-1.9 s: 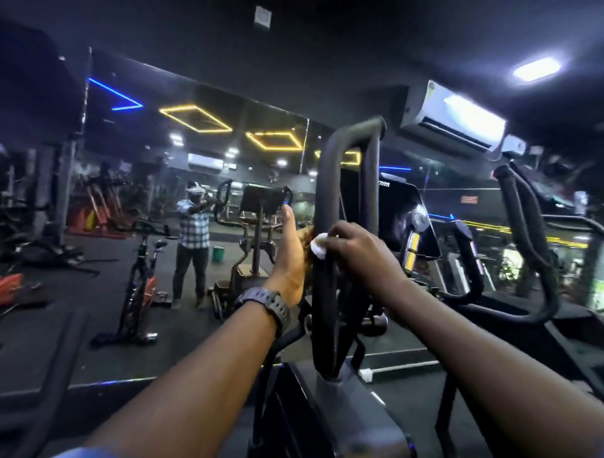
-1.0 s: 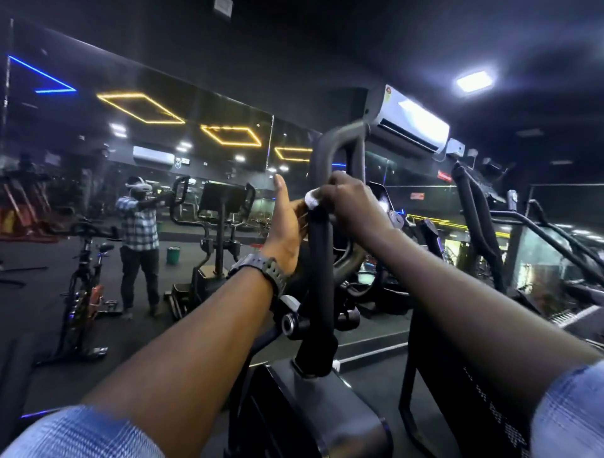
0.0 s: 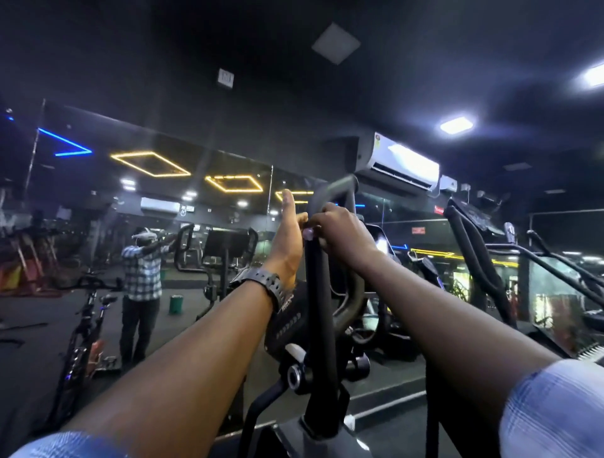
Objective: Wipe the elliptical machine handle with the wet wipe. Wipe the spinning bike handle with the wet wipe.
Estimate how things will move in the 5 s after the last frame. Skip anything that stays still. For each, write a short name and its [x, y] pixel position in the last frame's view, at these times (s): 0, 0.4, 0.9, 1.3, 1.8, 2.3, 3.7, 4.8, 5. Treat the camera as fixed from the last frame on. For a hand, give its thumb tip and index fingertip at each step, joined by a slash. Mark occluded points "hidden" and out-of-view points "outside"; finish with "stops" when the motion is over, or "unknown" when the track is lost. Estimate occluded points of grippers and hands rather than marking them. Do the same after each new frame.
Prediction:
white wet wipe: [308, 232] [330, 180] [334, 176] [339, 173] [304, 230] [313, 363] [121, 439] outside outside
left hand: [287, 188]/[323, 217] [296, 165]/[336, 198] [290, 163]/[322, 195] [283, 167]/[315, 190] [270, 208]/[316, 227] [287, 331]/[318, 330] outside/[53, 425] outside outside/[4, 452]
right hand: [316, 232]/[307, 224] [337, 183]/[333, 185] [345, 177]/[339, 179] [341, 173]/[338, 175] [309, 229]/[305, 225] [321, 366]/[315, 356] [133, 429]/[127, 427] outside outside

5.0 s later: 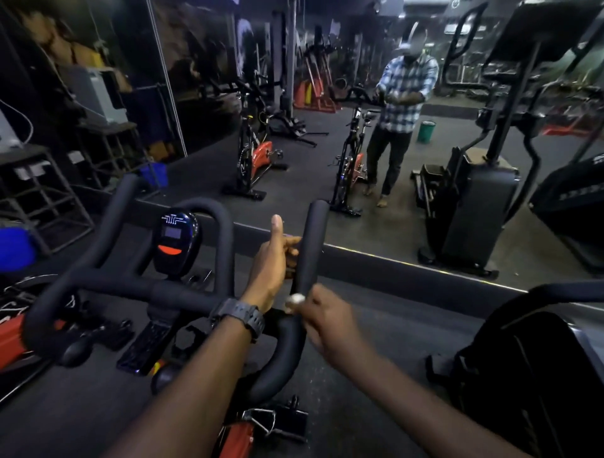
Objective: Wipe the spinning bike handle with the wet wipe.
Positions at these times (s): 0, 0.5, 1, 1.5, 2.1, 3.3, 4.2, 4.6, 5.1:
white wet wipe: [296, 299] [290, 282] [306, 210] [310, 204] [320, 199] [298, 232] [280, 287] [293, 288] [312, 326]
left hand: [275, 215]/[308, 243] [271, 210]/[306, 238] [278, 222]/[306, 232] [291, 209]/[311, 217] [313, 214]/[314, 212] [318, 236]/[305, 230] [319, 249]/[307, 262] [313, 280]/[309, 285] [305, 295]/[318, 304]
right hand: [293, 317]/[304, 319] [290, 283]/[305, 282] [309, 209]/[311, 204] [318, 206]/[314, 201] [324, 195]/[316, 194] [308, 249]/[302, 239] [281, 277]/[281, 282] [290, 282]/[292, 288] [304, 317]/[309, 332]

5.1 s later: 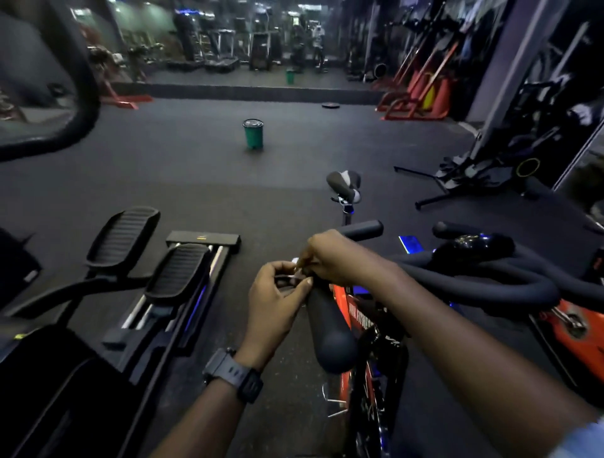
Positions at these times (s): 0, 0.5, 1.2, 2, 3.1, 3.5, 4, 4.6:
white wet wipe: [296, 264] [325, 227] [369, 213] [320, 236] [347, 257] [359, 253] [337, 273] [360, 262]
left hand: [311, 280]/[295, 268] [308, 253]/[304, 242] [319, 238]/[326, 231] [314, 245]/[326, 239] [323, 266]/[331, 257] [324, 261]/[335, 253] [330, 259]/[342, 254] [350, 261]/[362, 252]
right hand: [305, 264]/[298, 265] [336, 223]/[332, 221] [379, 218]/[379, 220] [322, 241]/[322, 240] [367, 257]/[358, 248] [361, 277]/[362, 253] [349, 265]/[346, 266] [356, 280]/[354, 275]

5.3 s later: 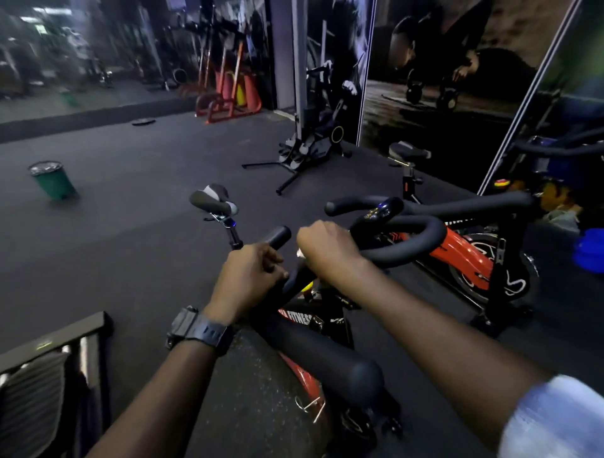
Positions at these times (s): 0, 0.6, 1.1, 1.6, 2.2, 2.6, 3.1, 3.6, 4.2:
white wet wipe: [300, 253] [293, 257] [292, 266] [280, 269] [305, 242] [330, 234] [345, 212] [337, 240] [337, 222]
left hand: [283, 272]/[279, 263] [265, 277]/[263, 261] [276, 270]/[281, 258] [271, 243]/[274, 247] [313, 235]/[330, 233] [331, 233]/[343, 227] [343, 226]/[362, 220] [343, 220]/[357, 220] [334, 193]/[339, 218]
right hand: [314, 237]/[308, 232] [295, 252]/[300, 254] [291, 263]/[296, 267] [283, 276]/[282, 277] [304, 238]/[315, 245] [328, 252]/[331, 241] [345, 211]/[350, 225] [310, 249]/[310, 254] [323, 233]/[329, 229]

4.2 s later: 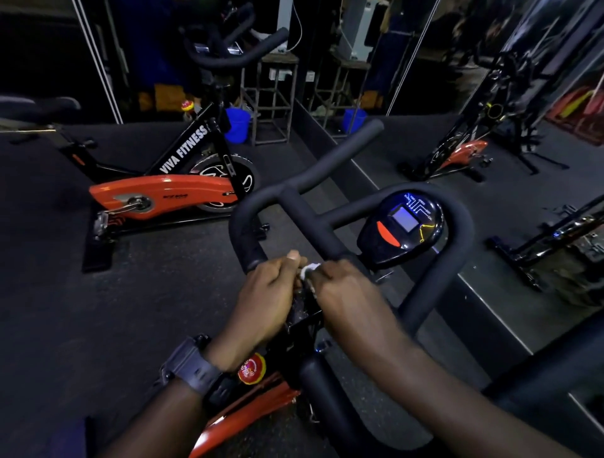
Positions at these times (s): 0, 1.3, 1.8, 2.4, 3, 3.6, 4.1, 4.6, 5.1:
white wet wipe: [309, 271] [374, 289] [415, 274] [424, 278] [436, 320] [450, 229] [460, 212] [416, 183] [437, 194]
left hand: [299, 246]/[318, 264] [339, 263]/[344, 265] [398, 322]/[398, 317] [409, 298]/[415, 294] [423, 285]/[440, 284] [451, 283]/[464, 260] [455, 270]/[476, 232] [461, 263]/[457, 245] [469, 247]/[458, 249]
right hand: [318, 299]/[308, 286] [377, 300]/[385, 296] [425, 284]/[425, 278] [418, 301]/[429, 302] [441, 318]/[434, 308] [464, 222]/[453, 219] [479, 218]/[464, 223] [435, 182]/[425, 182] [456, 200]/[447, 200]

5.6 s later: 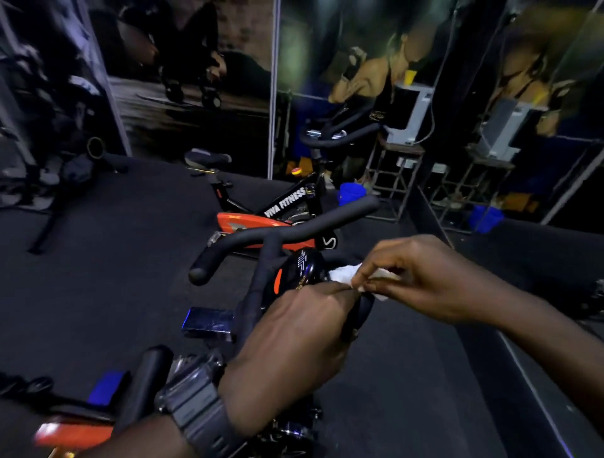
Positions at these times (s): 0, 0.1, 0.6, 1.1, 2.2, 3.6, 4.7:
white wet wipe: [351, 277] [343, 265] [339, 251] [360, 258] [304, 258] [252, 294] [311, 261]
left hand: [354, 325]/[349, 314] [363, 319]/[351, 308] [383, 295]/[363, 297] [398, 281]/[368, 281] [380, 243]/[356, 253] [340, 238]/[328, 254] [362, 258]/[362, 262]
right hand: [364, 290]/[352, 287] [354, 265]/[339, 256] [352, 252]/[343, 251] [367, 258]/[367, 263] [306, 248]/[302, 254] [248, 285]/[253, 291] [304, 252]/[304, 256]

